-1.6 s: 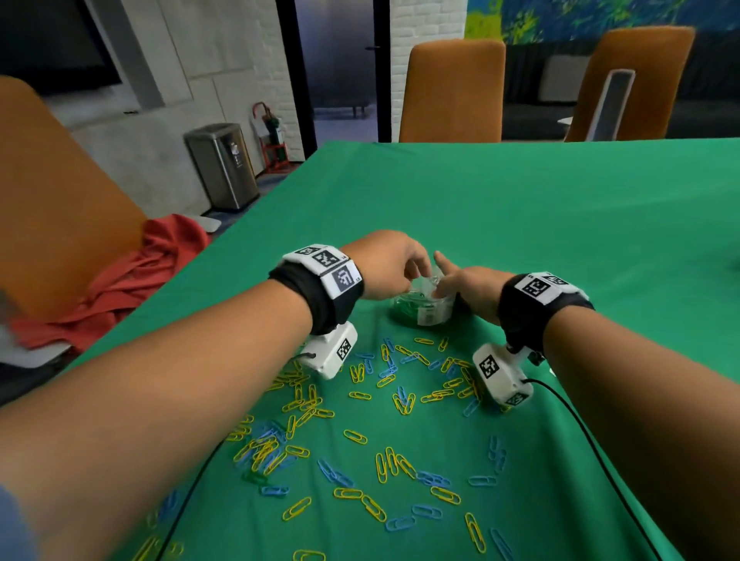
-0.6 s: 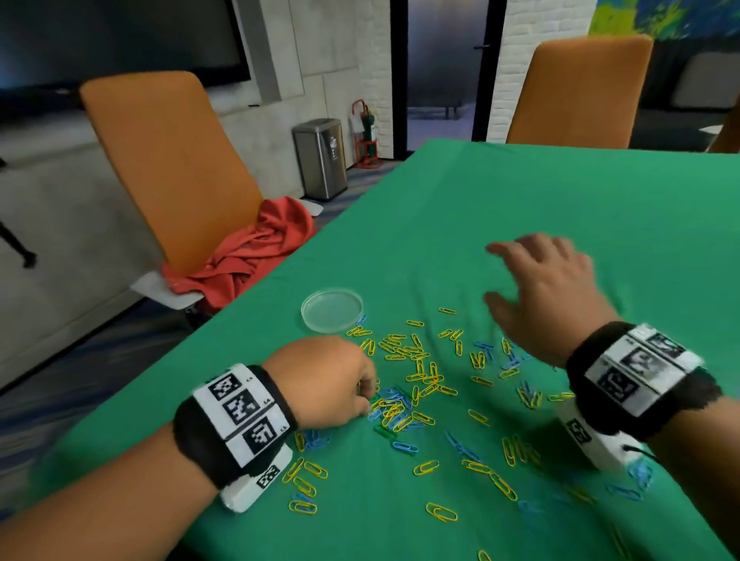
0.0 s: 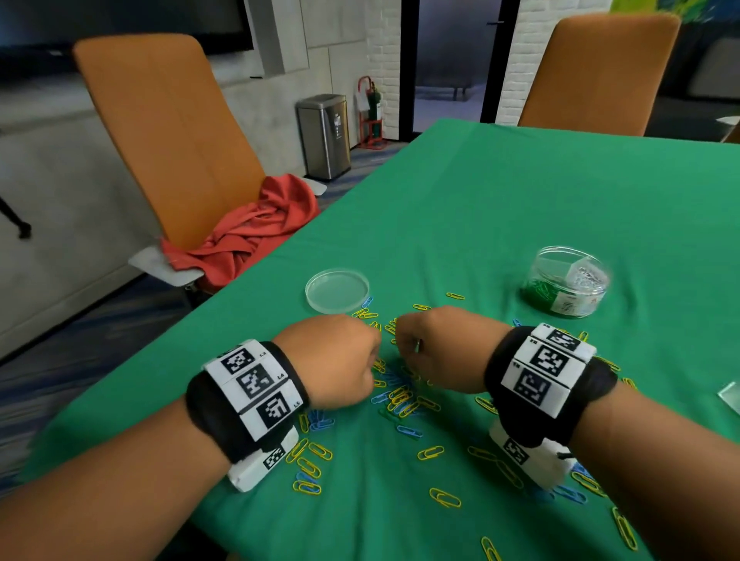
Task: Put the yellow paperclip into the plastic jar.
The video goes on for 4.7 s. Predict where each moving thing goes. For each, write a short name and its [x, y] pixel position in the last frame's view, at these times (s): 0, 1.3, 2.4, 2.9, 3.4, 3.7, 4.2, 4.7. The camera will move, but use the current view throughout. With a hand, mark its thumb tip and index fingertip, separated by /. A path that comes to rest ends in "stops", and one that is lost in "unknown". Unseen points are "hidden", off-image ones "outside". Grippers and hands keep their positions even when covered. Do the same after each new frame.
green paperclip: hidden [363, 424] hidden hidden hidden [352, 395] [402, 364] [458, 328]
left hand: [365, 364]/[365, 365] [360, 430]/[362, 420] [354, 416]/[390, 390] [344, 400]/[376, 389] [363, 404]/[404, 389] [356, 393]/[358, 388] [349, 404]/[359, 386] [468, 345]/[469, 330]
right hand: [411, 354]/[403, 353] [637, 421]/[623, 403] [413, 389]/[392, 375] [410, 406]/[369, 392] [403, 396]/[382, 394] [429, 389]/[431, 391] [566, 260]/[574, 266] [725, 465]/[686, 427]

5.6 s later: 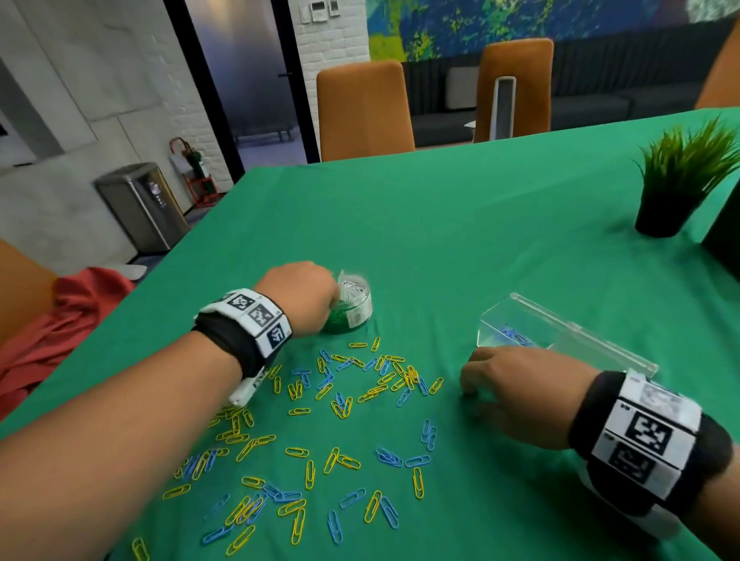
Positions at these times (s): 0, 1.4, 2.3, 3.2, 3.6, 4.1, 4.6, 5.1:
clear round plastic jar: [348, 303] [330, 304] stops
bunch of yellow paperclips: hidden hidden hidden [395, 389] [389, 338] [324, 330] [324, 330] hidden
left hand: [320, 306]/[326, 308] [334, 353]/[345, 340] [353, 357]/[357, 349] [350, 346]/[353, 355] [353, 360]/[355, 360] [285, 284]/[287, 293] [289, 271]/[302, 273] [314, 281]/[314, 272]
right hand: [471, 404]/[467, 396] [443, 365]/[445, 370] [388, 326]/[371, 327] [399, 380]/[394, 373] [397, 345]/[404, 348] [332, 278]/[340, 284] [333, 275]/[311, 288] [349, 267]/[327, 269]

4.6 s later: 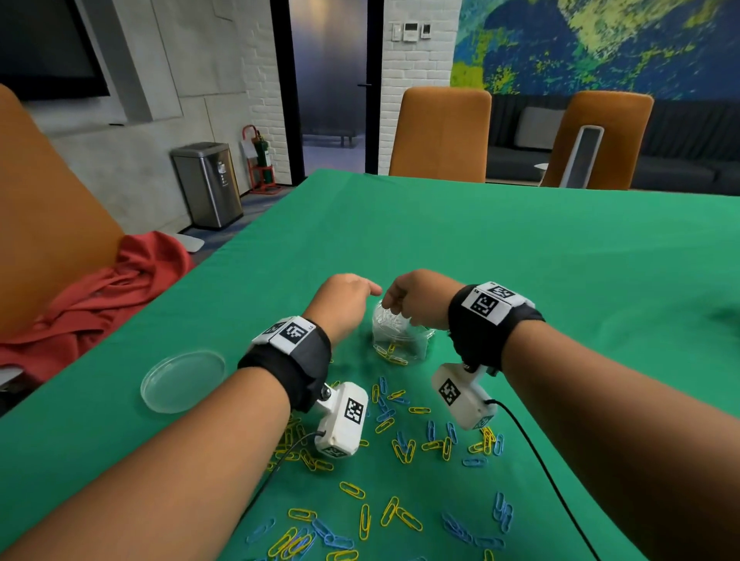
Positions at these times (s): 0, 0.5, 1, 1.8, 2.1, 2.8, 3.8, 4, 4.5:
bunch of yellow paperclips: hidden hidden [322, 359] [325, 353] [327, 350] hidden [333, 398] [337, 405] [338, 407]
left hand: [369, 287]/[380, 292] [391, 302]/[394, 294] [309, 354]/[315, 345] [317, 365]/[317, 367] [323, 357]/[330, 350] [337, 343]/[346, 340] [327, 389]/[337, 395] [347, 418]/[335, 397] [330, 398]/[330, 402]
right hand: [411, 300]/[385, 308] [431, 297]/[408, 294] [417, 321]/[411, 310] [488, 426]/[455, 418] [503, 434]/[491, 440] [432, 319]/[415, 320] [434, 369]/[416, 380] [430, 400]/[427, 408] [423, 406]/[422, 414]

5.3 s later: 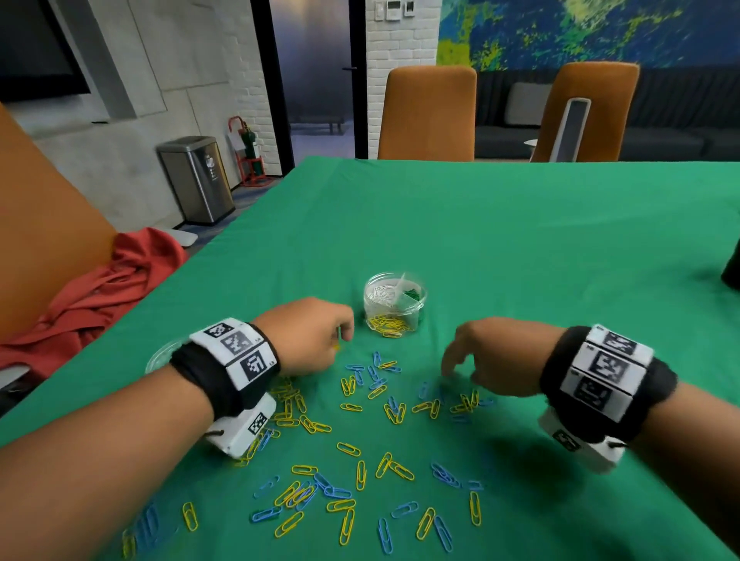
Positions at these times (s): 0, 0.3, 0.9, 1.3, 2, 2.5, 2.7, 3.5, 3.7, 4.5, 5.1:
bunch of yellow paperclips: [336, 345] [401, 294] hidden hidden hidden hidden hidden hidden hidden hidden hidden
bunch of yellow paperclips: hidden hidden hidden [402, 418] [398, 413] [411, 444] [409, 435] hidden hidden [341, 395] [337, 391]
left hand: [330, 347]/[347, 342] [394, 292]/[407, 293] [395, 416]/[405, 395] [400, 411]/[399, 405] [394, 409]/[390, 406] [411, 442]/[420, 439] [404, 429]/[405, 429] [341, 291]/[353, 292] [321, 334]/[333, 335] [336, 389]/[339, 388] [331, 384]/[336, 384]
right hand: [477, 371]/[445, 377] [478, 405]/[458, 394] [484, 364]/[456, 363] [460, 406]/[459, 396] [472, 383]/[471, 385] [435, 403]/[424, 400] [429, 404]/[430, 402] [394, 283]/[404, 289] [393, 291]/[391, 298] [386, 348]/[383, 351] [362, 379]/[363, 377]

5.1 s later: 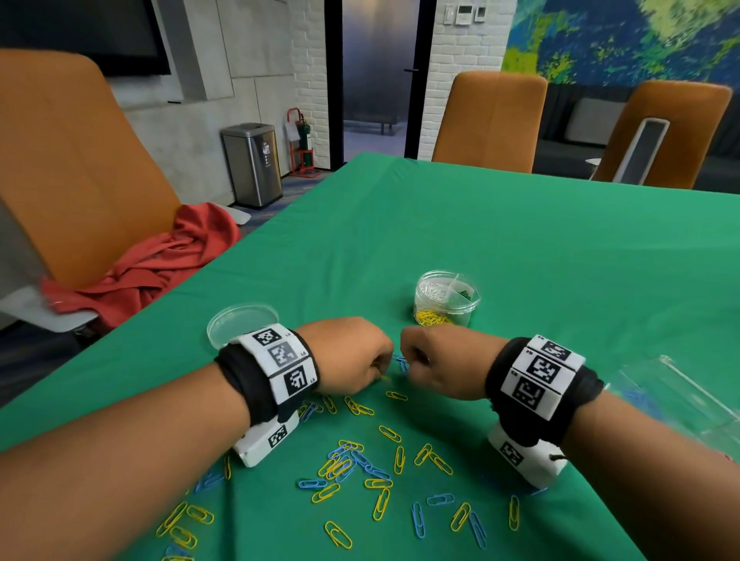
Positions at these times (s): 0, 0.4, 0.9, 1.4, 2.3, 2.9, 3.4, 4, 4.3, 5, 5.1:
bunch of yellow paperclips: [383, 377] [295, 304] [305, 365] [311, 333] hidden hidden hidden hidden hidden hidden hidden
bunch of yellow paperclips: hidden hidden hidden hidden hidden hidden hidden [323, 396] [330, 412] [373, 317] [400, 297]
left hand: [378, 370]/[382, 371] [299, 302]/[309, 300] [303, 364]/[302, 354] [308, 329]/[301, 331] [449, 279]/[441, 287] [434, 281]/[444, 274] [313, 371]/[314, 359] [324, 421]/[310, 400] [325, 400]/[339, 398] [373, 314]/[376, 313] [400, 292]/[402, 292]
right hand: [411, 369]/[412, 366] [389, 401]/[398, 393] [352, 347]/[350, 347] [389, 308]/[387, 306] [447, 298]/[464, 268] [446, 300]/[465, 270] [349, 384]/[338, 350] [363, 411]/[347, 405] [401, 349]/[392, 346] [442, 309]/[455, 266] [444, 308]/[457, 267]

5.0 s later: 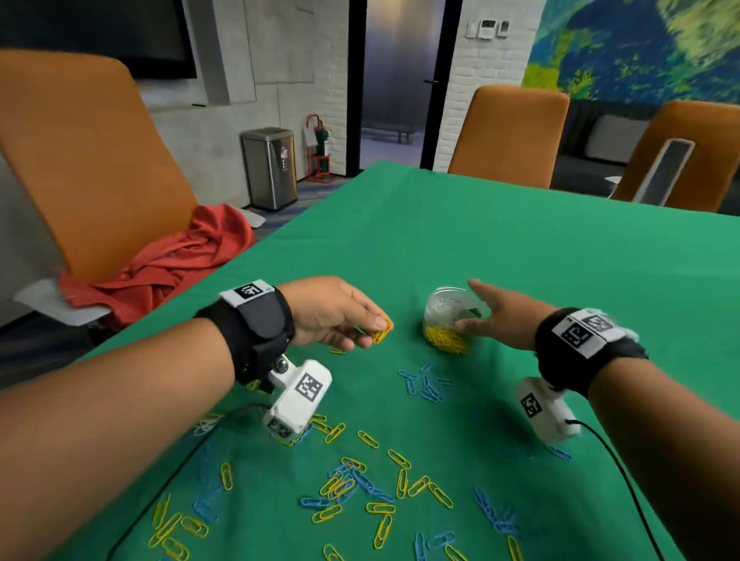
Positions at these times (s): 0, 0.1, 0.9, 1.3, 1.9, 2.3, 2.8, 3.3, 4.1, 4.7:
bunch of yellow paperclips: [383, 332] [411, 312] hidden hidden hidden hidden hidden hidden hidden hidden
bunch of yellow paperclips: hidden hidden hidden hidden hidden hidden [342, 453] [336, 442] [340, 422] hidden
left hand: [382, 328]/[386, 328] [411, 308]/[413, 308] [358, 308]/[372, 312] [325, 371]/[330, 370] [315, 428]/[328, 416] [321, 413]/[317, 410] [338, 449]/[343, 441] [326, 441]/[332, 435] [334, 426]/[342, 417] [459, 310]/[468, 310]
right hand: [454, 327]/[469, 283] [455, 326]/[470, 284] [458, 324]/[468, 285] [372, 433]/[380, 409] [354, 430]/[340, 419] [352, 434]/[323, 429] [407, 423]/[379, 417] [434, 489]/[417, 490] [467, 300]/[466, 292] [448, 330]/[474, 280]

